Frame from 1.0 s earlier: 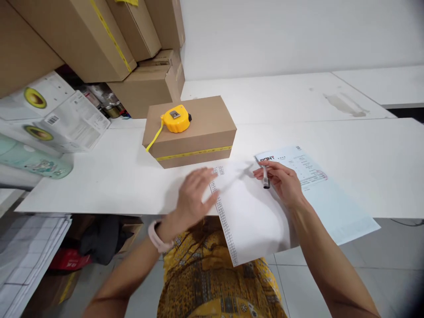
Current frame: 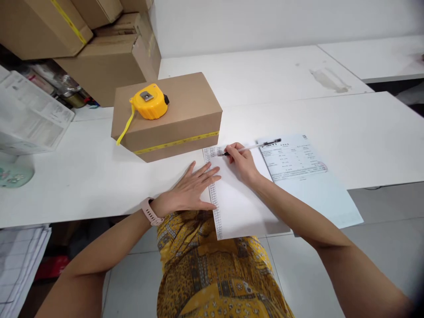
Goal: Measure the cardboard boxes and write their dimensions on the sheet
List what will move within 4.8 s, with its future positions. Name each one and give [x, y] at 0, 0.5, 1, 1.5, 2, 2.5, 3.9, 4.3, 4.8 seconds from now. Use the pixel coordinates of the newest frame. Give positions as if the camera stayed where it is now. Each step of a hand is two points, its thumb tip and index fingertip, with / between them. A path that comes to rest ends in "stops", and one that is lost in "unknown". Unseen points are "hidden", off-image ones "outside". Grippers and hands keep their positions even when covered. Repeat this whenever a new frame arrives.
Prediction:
black and clear pen: [252, 148] [244, 153] [240, 151] stops
left hand: [218, 209]/[222, 178] [210, 173]/[216, 173] [206, 169]/[212, 172] [204, 166]/[209, 169] stops
right hand: [226, 146]/[228, 155] [217, 151]/[221, 153] stops

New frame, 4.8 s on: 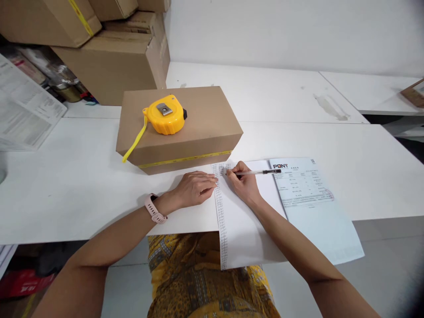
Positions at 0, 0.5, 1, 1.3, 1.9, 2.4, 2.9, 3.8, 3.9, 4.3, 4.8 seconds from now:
black and clear pen: [252, 172] [253, 172] [252, 172] [253, 172] [254, 172] [254, 172] [255, 172] [246, 188] stops
left hand: [212, 186]/[218, 188] [213, 186]/[218, 188] [213, 186]/[217, 188] [213, 186]/[217, 188] [213, 186]/[218, 188] [213, 186]/[217, 187] [213, 186]/[218, 188] [213, 188]/[217, 187] [214, 191]/[218, 187] [220, 204]/[222, 188] [221, 204]/[222, 188]
right hand: [227, 170]/[236, 176] [227, 170]/[236, 176] [227, 171]/[235, 176] [228, 170]/[236, 176] [229, 171]/[236, 176] [229, 170]/[237, 175] [228, 170]/[237, 176] [252, 168]/[241, 155] [252, 168]/[242, 155] [249, 166]/[243, 155] [247, 163]/[243, 156]

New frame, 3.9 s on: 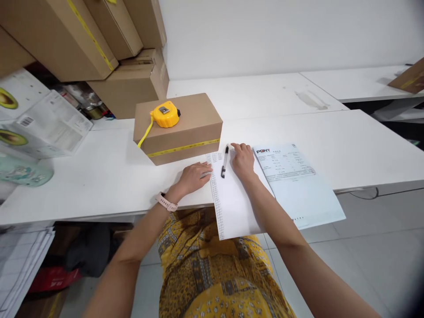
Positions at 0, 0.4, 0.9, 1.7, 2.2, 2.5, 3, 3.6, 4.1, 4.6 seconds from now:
yellow tape measure: [166, 115] [166, 115] [166, 115] [166, 115] [166, 115] [166, 115] [185, 116] [196, 145] [121, 117] [113, 121]
small cardboard box with yellow tape: [179, 130] [179, 130] [179, 130] [180, 131] [192, 131] [197, 130] [193, 128] stops
left hand: [209, 173]/[213, 171] [215, 184]/[216, 171] [215, 183]/[215, 171] [133, 121]/[141, 122] [151, 125]/[152, 122] [160, 126]/[152, 118] [196, 126]/[181, 102] [188, 136]/[194, 129] [111, 103]/[122, 107] [105, 107]/[117, 111]
right hand: [240, 154]/[232, 145] [237, 152]/[232, 145] [235, 149]/[232, 145] [229, 119]/[215, 117] [242, 122]/[226, 117] [243, 126]/[234, 118] [253, 122]/[247, 113] [232, 121]/[231, 144] [235, 99]/[238, 110] [227, 104]/[231, 113]

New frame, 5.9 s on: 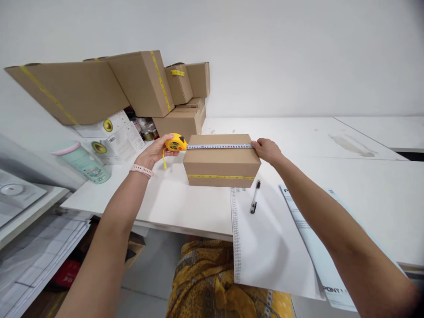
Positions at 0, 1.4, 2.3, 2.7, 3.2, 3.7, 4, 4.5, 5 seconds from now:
yellow tape measure: [176, 144] [225, 181] [177, 192] [174, 158] [213, 192] [219, 191] [219, 193] stops
small cardboard box with yellow tape: [221, 160] [221, 160] [221, 160] [223, 152] [224, 143] stops
left hand: [175, 136]/[179, 137] [228, 165]/[233, 170] [183, 191]/[178, 180] [177, 155]/[181, 150] [219, 195]/[220, 179] [224, 189]/[225, 179] [224, 191]/[226, 181] [223, 194]/[224, 182] [223, 194]/[224, 182]
right hand: [254, 143]/[256, 151] [228, 128]/[223, 136] [269, 143]/[260, 144] [251, 130]/[251, 135] [249, 120]/[242, 126] [247, 126]/[236, 117] [240, 127]/[227, 119] stops

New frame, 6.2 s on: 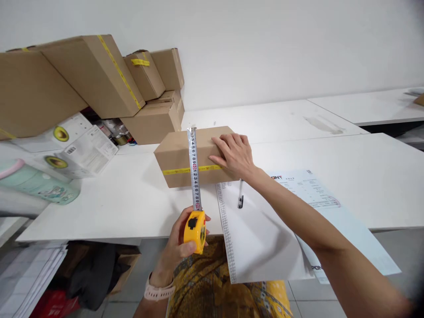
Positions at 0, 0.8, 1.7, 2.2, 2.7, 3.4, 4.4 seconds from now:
yellow tape measure: [195, 231] [212, 239] [185, 145] stops
black and clear pen: [241, 193] [241, 193] [255, 190] [284, 195] [255, 174] [255, 180] [252, 180]
left hand: [195, 244]/[201, 211] [216, 258]/[199, 209] [191, 171]/[187, 164] unknown
right hand: [210, 156]/[211, 140] [219, 206]/[213, 205] [255, 182]/[249, 182] [274, 181]/[267, 190] [231, 181]/[235, 185] stops

